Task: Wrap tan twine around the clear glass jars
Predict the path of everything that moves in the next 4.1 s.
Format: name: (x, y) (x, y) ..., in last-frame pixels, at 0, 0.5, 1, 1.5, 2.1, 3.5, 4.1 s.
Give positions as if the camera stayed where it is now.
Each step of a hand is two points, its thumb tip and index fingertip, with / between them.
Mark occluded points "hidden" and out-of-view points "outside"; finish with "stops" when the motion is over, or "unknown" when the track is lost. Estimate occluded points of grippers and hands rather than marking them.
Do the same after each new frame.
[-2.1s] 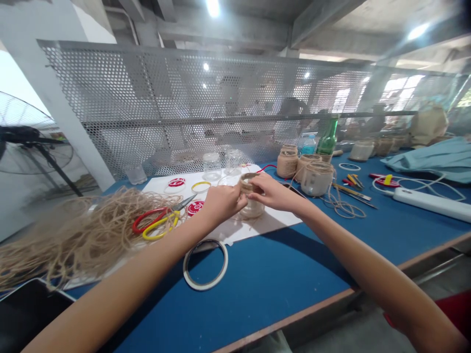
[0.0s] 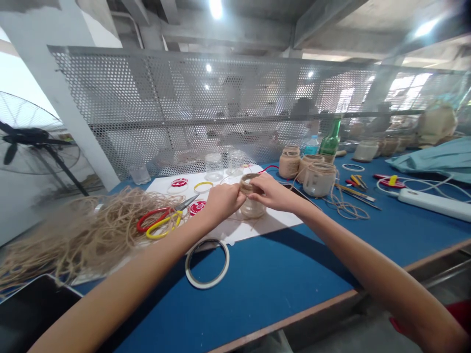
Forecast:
strand of tan twine: (237, 214) (238, 215) (238, 215) (238, 214) (238, 214) (240, 218) (222, 188)
left hand: (240, 193)/(236, 195) (245, 196)/(238, 197) (243, 195)/(238, 196) (243, 195)/(239, 194) (242, 194)/(236, 194) (246, 196)/(239, 197) (213, 191)/(208, 195)

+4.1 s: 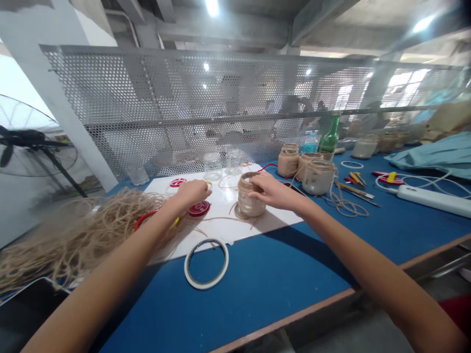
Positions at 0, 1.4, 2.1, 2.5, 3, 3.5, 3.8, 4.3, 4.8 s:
twine-wrapped glass jar: (251, 197) (252, 197) (252, 197) (251, 198) (248, 199) (241, 195) (232, 193) (226, 192) (227, 193)
strand of tan twine: (221, 188) (238, 211) (236, 211) (233, 211) (228, 216) (215, 216) stops
left hand: (211, 191)/(206, 195) (242, 195)/(235, 197) (242, 193)/(239, 194) (241, 192)/(239, 183) (245, 193)/(244, 191) (240, 193)/(238, 192) (230, 190)/(228, 188) (225, 189)/(221, 188) (226, 189)/(222, 189)
right hand: (247, 194)/(258, 193) (249, 197)/(256, 195) (250, 193)/(258, 194) (251, 194)/(259, 194) (252, 193)/(252, 191) (287, 191)/(291, 196) (290, 195)/(292, 199) (299, 189)/(297, 193) (313, 194)/(298, 193)

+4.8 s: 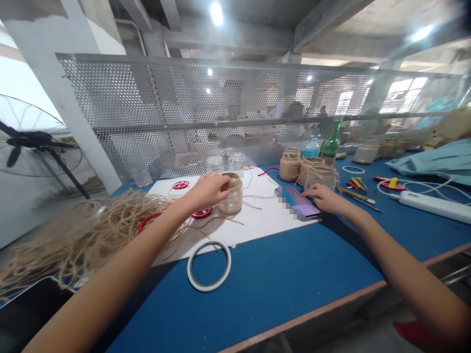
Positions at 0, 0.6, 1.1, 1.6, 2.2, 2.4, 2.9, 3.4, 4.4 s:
twine-wrapped glass jar: (230, 196) (230, 196) (230, 196) (231, 196) (231, 196) (231, 195) (230, 196) (230, 196) (243, 187)
strand of tan twine: (219, 219) (219, 219) (219, 219) (219, 219) (219, 219) (219, 219) (219, 219) (219, 219) (226, 211)
left hand: (229, 192)/(225, 192) (230, 192)/(225, 191) (230, 192)/(226, 191) (229, 193)/(225, 192) (229, 192)/(225, 192) (230, 193)/(226, 193) (229, 194)/(225, 192) (229, 193)/(225, 194) (237, 183)/(236, 176)
right hand: (315, 198)/(300, 197) (320, 200)/(306, 203) (321, 200)/(306, 204) (322, 197)/(308, 202) (312, 194)/(304, 194) (311, 193)/(305, 194) (311, 193)/(305, 195) (310, 194)/(304, 195) (235, 174)/(240, 176)

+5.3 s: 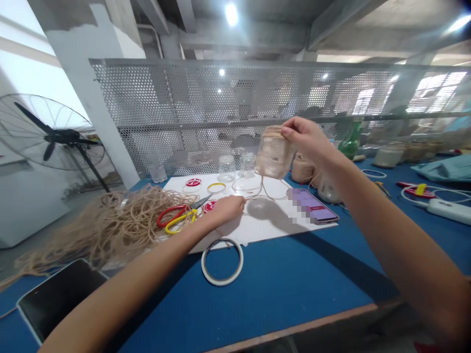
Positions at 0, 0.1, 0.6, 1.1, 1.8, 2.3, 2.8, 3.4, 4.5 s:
twine-wrapped glass jar: (274, 153) (284, 148) (294, 169) (263, 198) (265, 205) stops
strand of tan twine: (250, 197) (243, 196) (234, 183) (215, 176) (240, 185) (246, 211) (247, 209) (247, 209) (229, 218)
left hand: (243, 205)/(243, 210) (233, 199)/(230, 202) (235, 175)/(234, 180) (223, 154)/(223, 162) (280, 131)/(266, 148) (248, 208)/(246, 211) (250, 204)/(250, 205) (251, 204)/(250, 206) (257, 200)/(260, 189)
right hand: (282, 130)/(283, 134) (291, 123)/(292, 128) (302, 148)/(299, 150) (268, 182)/(268, 186) (270, 197)/(269, 202) (267, 203)/(267, 203) (262, 206)/(269, 202) (263, 204)/(269, 202) (267, 203)/(264, 197)

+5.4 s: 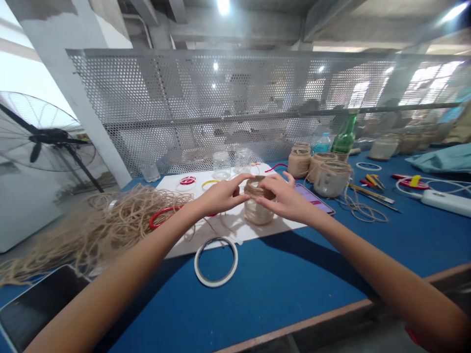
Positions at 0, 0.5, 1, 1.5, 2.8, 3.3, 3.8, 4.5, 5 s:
left hand: (249, 198)/(253, 178) (247, 195)/(251, 179) (250, 197)/(253, 185) (249, 200)/(255, 185) (251, 200)/(254, 188) (244, 198)/(250, 181) (246, 198)/(251, 182) (256, 201)/(257, 183) (246, 197)/(250, 179)
right hand: (257, 198)/(262, 199) (265, 201)/(262, 194) (260, 200)/(259, 194) (265, 199)/(261, 196) (258, 201)/(256, 196) (268, 202)/(263, 196) (273, 200)/(265, 194) (261, 201)/(261, 196) (264, 199)/(260, 192)

